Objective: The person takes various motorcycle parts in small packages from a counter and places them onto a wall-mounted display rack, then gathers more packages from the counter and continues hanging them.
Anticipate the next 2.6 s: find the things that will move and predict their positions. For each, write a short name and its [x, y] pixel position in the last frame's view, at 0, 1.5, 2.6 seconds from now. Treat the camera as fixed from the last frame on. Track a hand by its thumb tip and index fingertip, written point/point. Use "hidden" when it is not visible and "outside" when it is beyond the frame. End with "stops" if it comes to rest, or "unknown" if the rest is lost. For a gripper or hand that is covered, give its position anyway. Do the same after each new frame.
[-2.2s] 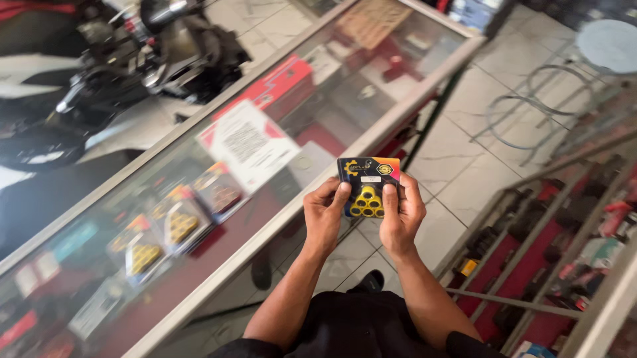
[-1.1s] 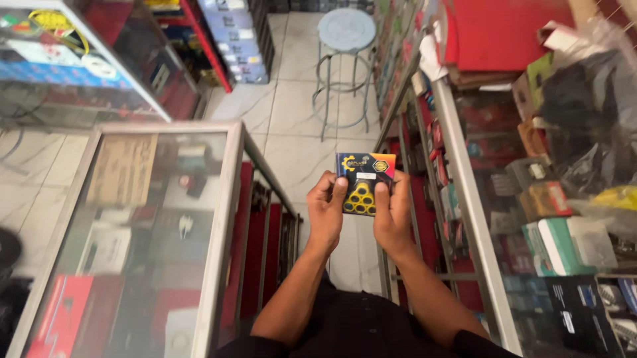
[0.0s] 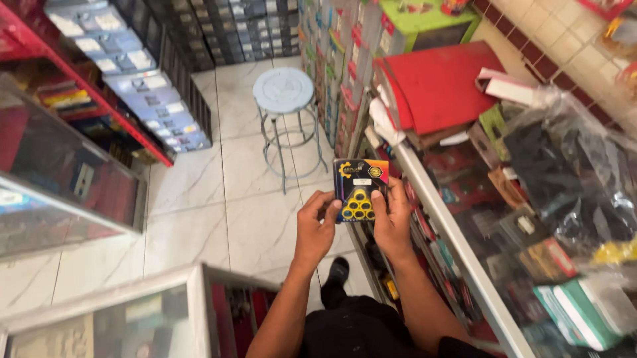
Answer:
blister pack of yellow rollers: [360, 190] [387, 50] outside
left hand: [340, 202]/[341, 197] [369, 74]/[366, 72] [372, 3]/outside
right hand: [374, 191]/[375, 176] [397, 44]/[402, 38] outside

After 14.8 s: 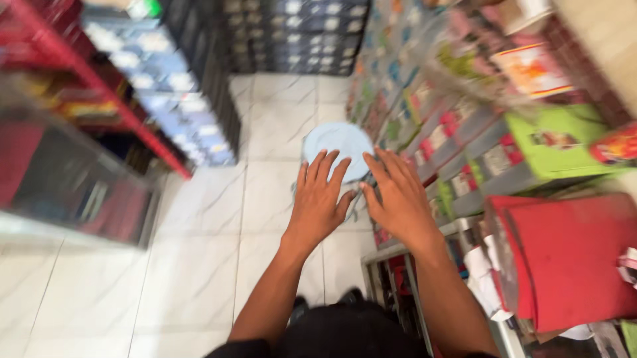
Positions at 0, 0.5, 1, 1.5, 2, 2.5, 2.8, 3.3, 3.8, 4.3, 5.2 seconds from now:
left hand: [350, 193]/[348, 157] [277, 271]/[252, 248] outside outside outside unknown
right hand: [365, 183]/[367, 151] [287, 269]/[275, 237] outside outside outside unknown

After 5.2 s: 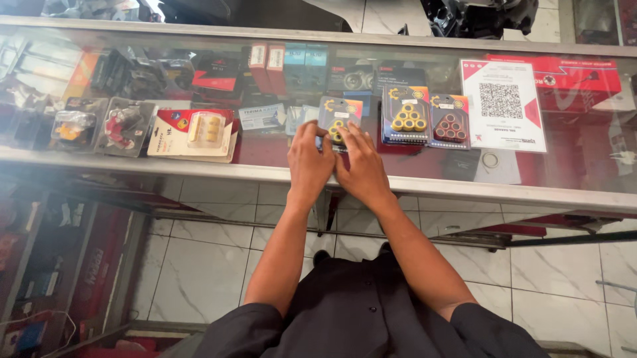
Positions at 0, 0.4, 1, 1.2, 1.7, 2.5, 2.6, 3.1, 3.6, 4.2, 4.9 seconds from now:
blister pack of yellow rollers: [340, 122] [337, 127] [339, 130] [336, 135] [400, 172] outside outside outside outside outside outside
left hand: [328, 137]/[324, 133] [325, 124]/[303, 111] [326, 124]/[326, 119] [325, 127]/[324, 124] [402, 160]/[407, 160] outside outside outside outside outside outside
right hand: [338, 154]/[341, 126] [335, 159]/[339, 128] [351, 146]/[372, 111] [356, 148]/[364, 126] [435, 182]/[438, 168] outside outside outside outside outside outside

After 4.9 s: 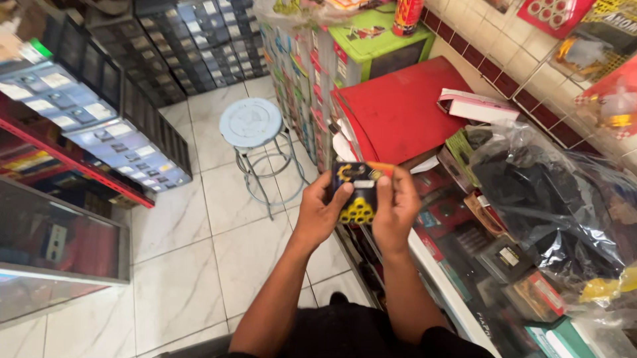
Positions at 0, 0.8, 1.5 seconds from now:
blister pack of yellow rollers: [360, 193] [304, 120] [281, 76]
left hand: [349, 185]/[352, 182] [295, 119]/[301, 120] [285, 64]/[287, 68]
right hand: [384, 177]/[377, 168] [319, 101]/[316, 96] [287, 62]/[290, 60]

